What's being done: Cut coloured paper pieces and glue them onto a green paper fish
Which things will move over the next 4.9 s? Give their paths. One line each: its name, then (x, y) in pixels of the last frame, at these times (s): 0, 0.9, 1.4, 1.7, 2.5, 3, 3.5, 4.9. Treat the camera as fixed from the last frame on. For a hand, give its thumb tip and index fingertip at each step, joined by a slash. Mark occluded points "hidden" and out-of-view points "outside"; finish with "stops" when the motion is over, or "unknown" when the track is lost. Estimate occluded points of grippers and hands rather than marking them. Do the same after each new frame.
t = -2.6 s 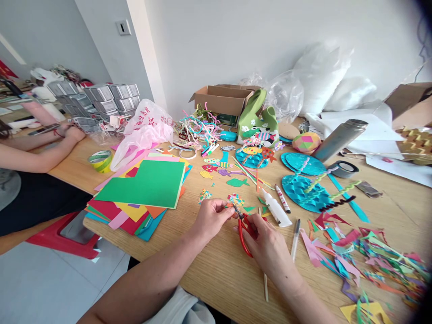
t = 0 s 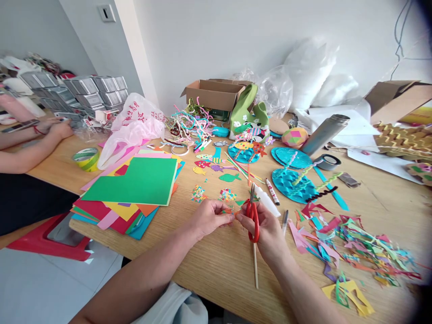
red-handled scissors: (252, 213) (249, 213) (255, 211) (253, 211) (271, 207) (274, 209) (272, 207) (221, 233)
green and orange paper fish: (229, 212) (232, 216) (234, 215) (234, 216) (233, 228) (223, 236) (226, 238) (223, 234)
left hand: (239, 218)/(233, 219) (236, 211)/(232, 219) (232, 211)/(232, 216) (236, 214)/(232, 219) (233, 222)/(227, 229) (216, 215)/(228, 217) (221, 249)/(233, 243) (195, 225)/(193, 226)
right hand: (236, 216)/(245, 212) (234, 218)/(242, 213) (238, 214)/(243, 209) (238, 214)/(245, 210) (256, 203)/(261, 203) (261, 201)/(265, 202) (257, 202)/(263, 203) (216, 239)/(221, 226)

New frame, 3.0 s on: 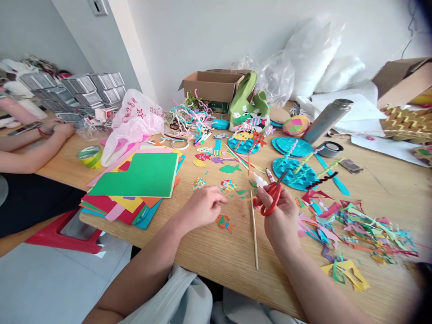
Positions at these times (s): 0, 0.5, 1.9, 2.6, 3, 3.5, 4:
red-handled scissors: (273, 194) (270, 193) (221, 219) (268, 203) (272, 203) (279, 201) (283, 199)
left hand: (216, 203)/(228, 205) (222, 234)/(234, 229) (196, 213)/(195, 213) (108, 267)/(107, 269) (208, 253)/(214, 232) (228, 245)/(229, 224) (223, 241)/(225, 224)
right hand: (259, 188)/(264, 189) (256, 188)/(262, 190) (217, 225)/(221, 213) (260, 196)/(267, 195) (264, 195)/(269, 194) (272, 192)/(278, 195) (277, 190)/(280, 192)

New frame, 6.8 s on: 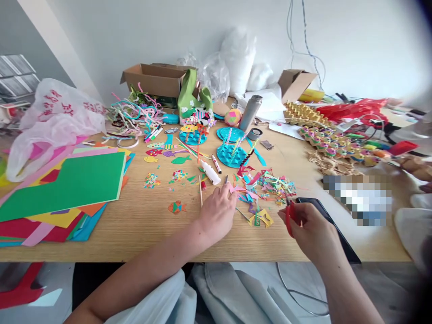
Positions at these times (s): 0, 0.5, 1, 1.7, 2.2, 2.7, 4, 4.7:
red-handled scissors: (290, 213) (270, 211) (282, 212) (218, 221) (193, 216) (180, 221) (188, 191) (186, 192)
yellow paper scrap with cut-outs: (261, 218) (261, 218) (268, 221) (222, 209) (186, 200) (172, 199) (174, 195) (176, 194)
left hand: (233, 207)/(240, 193) (233, 222)/(237, 212) (230, 223)/(236, 215) (200, 199)/(207, 214) (175, 195)/(183, 197) (174, 196)/(174, 187) (161, 195)/(170, 183) (172, 227)/(183, 213)
right hand: (282, 214)/(291, 213) (267, 212)/(268, 210) (276, 212)/(279, 211) (225, 218)/(215, 220) (200, 213)/(192, 214) (188, 218)/(180, 219) (187, 196)/(188, 194) (186, 196)/(187, 194)

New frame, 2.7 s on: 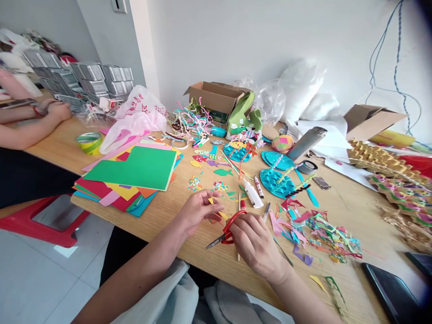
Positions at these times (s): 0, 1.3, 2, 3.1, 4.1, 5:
red-handled scissors: (227, 233) (228, 205) (225, 205) stops
left hand: (225, 206)/(221, 197) (205, 200)/(216, 192) (208, 235)/(220, 225) (207, 236)/(220, 222) (204, 234)/(220, 218) (198, 230)/(212, 211)
right hand: (237, 234)/(226, 231) (225, 209)/(228, 207) stops

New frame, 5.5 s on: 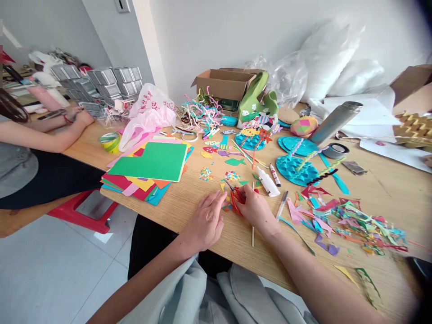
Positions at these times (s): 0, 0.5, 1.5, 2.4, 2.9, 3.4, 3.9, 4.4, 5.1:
red-handled scissors: (236, 195) (235, 195) (244, 189) (236, 200) (233, 200) stops
green and orange paper fish: (227, 207) (227, 207) (227, 205) (213, 183) stops
yellow paper scrap with cut-outs: (224, 189) (224, 189) (235, 194) (230, 191) (234, 196) (234, 196) (234, 197) (232, 197) (230, 190)
left hand: (220, 217)/(229, 194) (218, 218)/(230, 197) (229, 207)/(223, 201) (219, 187)/(216, 184) (220, 185)/(215, 184) (222, 187)/(213, 182) stops
right hand: (235, 198)/(238, 197) (235, 198)/(237, 196) (242, 190)/(245, 190) (232, 199)/(237, 194) (230, 201)/(234, 196) (230, 201)/(234, 196) (229, 201)/(233, 196) (229, 202)/(231, 198) (227, 203)/(232, 203)

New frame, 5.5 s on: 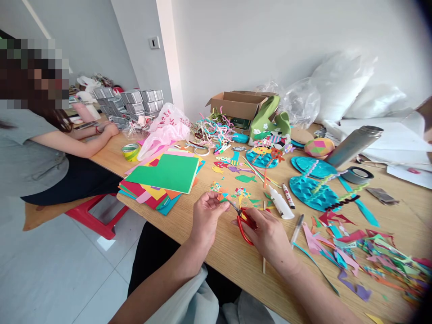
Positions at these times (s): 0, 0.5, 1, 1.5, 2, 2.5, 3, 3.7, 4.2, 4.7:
red-handled scissors: (242, 220) (242, 219) (255, 216) (257, 214) (260, 213) (259, 212) (258, 208) (253, 210) (253, 210) (251, 215)
green and orange paper fish: (221, 199) (222, 199) (227, 202) (227, 204) (240, 221) (233, 217) (228, 225) (226, 215) (223, 213) (227, 216)
yellow paper scrap with cut-outs: (241, 209) (242, 209) (242, 207) (241, 207) (240, 206) (242, 208) (242, 211) (242, 211) (242, 211) (234, 221)
left hand: (231, 202)/(222, 197) (231, 202)/(222, 196) (231, 203)/(223, 197) (237, 210)/(227, 200) (242, 222)/(240, 212) (230, 216)/(231, 206) (223, 223)/(231, 219) (225, 222)/(229, 212) (228, 216)/(225, 213) (228, 216)/(226, 212)
right hand: (237, 220)/(243, 220) (239, 219)/(245, 222) (242, 211)/(251, 214) (242, 213)/(249, 210) (244, 211)/(252, 208) (245, 209)/(254, 208) (254, 206)/(257, 205) (252, 210)/(252, 207) (252, 210)/(253, 207) (247, 215)/(248, 210)

